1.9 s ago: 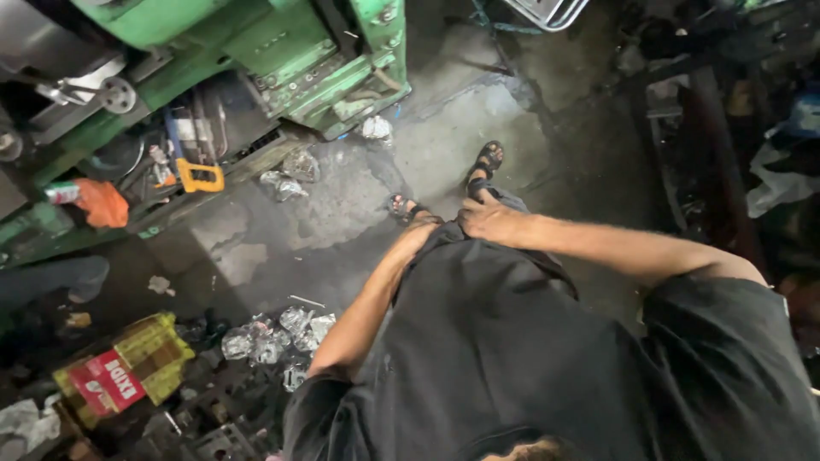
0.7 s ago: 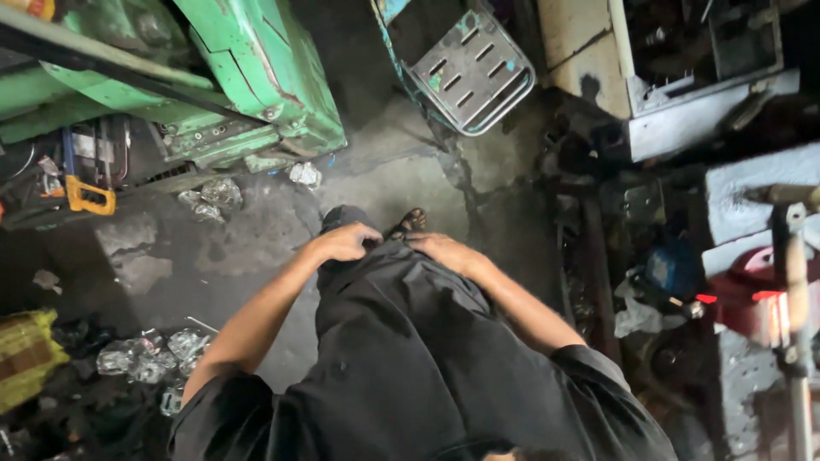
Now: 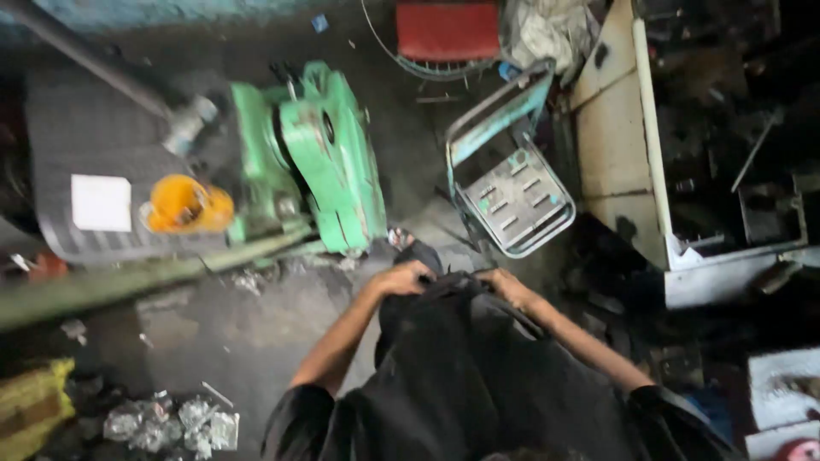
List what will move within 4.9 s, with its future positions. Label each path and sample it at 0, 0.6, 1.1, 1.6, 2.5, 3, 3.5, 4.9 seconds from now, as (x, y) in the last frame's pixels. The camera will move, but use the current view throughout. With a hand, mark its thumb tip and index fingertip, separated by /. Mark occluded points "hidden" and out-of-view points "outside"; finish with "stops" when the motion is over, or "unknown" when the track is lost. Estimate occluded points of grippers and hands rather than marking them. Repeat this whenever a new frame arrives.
left hand: (434, 293)/(445, 278) (385, 269)/(393, 249) (389, 197)/(364, 185) (382, 113)/(384, 116) outside/(357, 19) outside outside outside
right hand: (481, 297)/(465, 274) (416, 229)/(401, 229) (388, 161)/(369, 170) (373, 49)/(370, 55) outside outside outside outside

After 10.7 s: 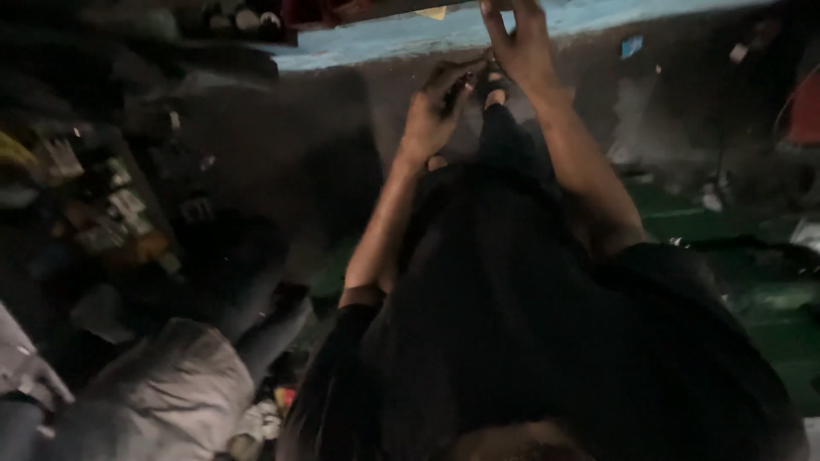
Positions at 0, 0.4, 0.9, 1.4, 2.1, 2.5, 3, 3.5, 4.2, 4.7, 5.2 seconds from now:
metal folding chair with turquoise back: hidden hidden hidden (764, 243) (764, 243) (764, 243) (806, 231) outside outside outside hidden
small dark metal part: (451, 92) (572, 94) (761, 147) (766, 211) outside outside outside outside outside outside outside
left hand: (472, 88)/(474, 64) (544, 84)/(545, 49) (713, 135)/(751, 104) (781, 209)/(795, 203) outside outside outside outside outside outside outside

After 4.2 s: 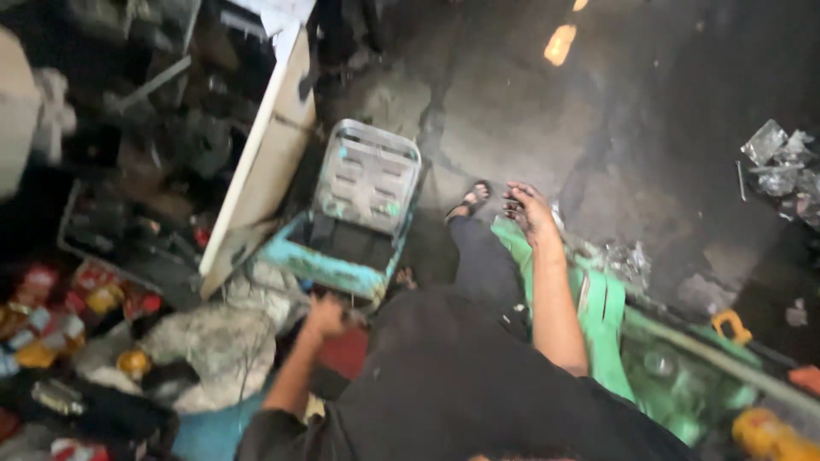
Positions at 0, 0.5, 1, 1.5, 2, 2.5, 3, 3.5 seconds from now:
metal folding chair with turquoise back: (352, 211) (393, 166) hidden hidden hidden hidden hidden hidden
small dark metal part: (516, 202) (612, 80) (738, 25) outside outside outside outside hidden
left hand: (368, 320)/(354, 299) (459, 162)/(438, 164) outside outside outside outside unknown
right hand: (511, 185)/(505, 177) (617, 51)/(608, 49) outside/(715, 16) outside outside outside outside outside

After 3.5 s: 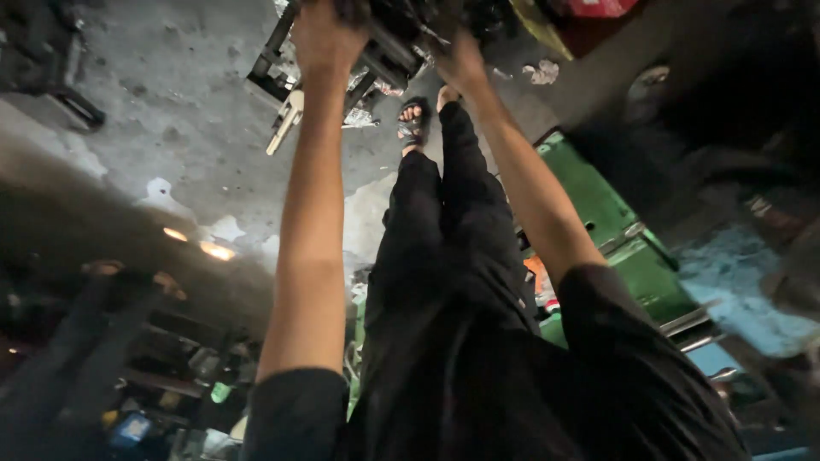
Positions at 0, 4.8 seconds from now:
left hand: outside (395, 17)/(376, 38)

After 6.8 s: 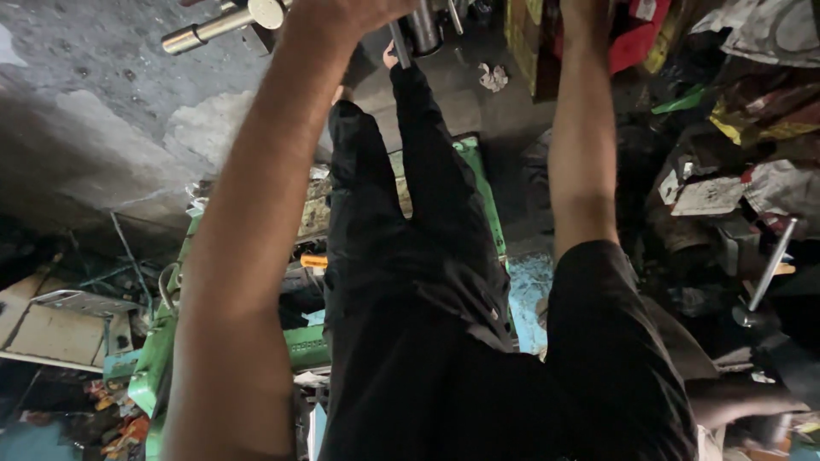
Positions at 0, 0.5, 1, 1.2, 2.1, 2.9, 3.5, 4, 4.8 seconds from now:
round metal tin of threading taps: hidden hidden (540, 113) (438, 196) (99, 404) (152, 393) (170, 377) (182, 380) (159, 329)

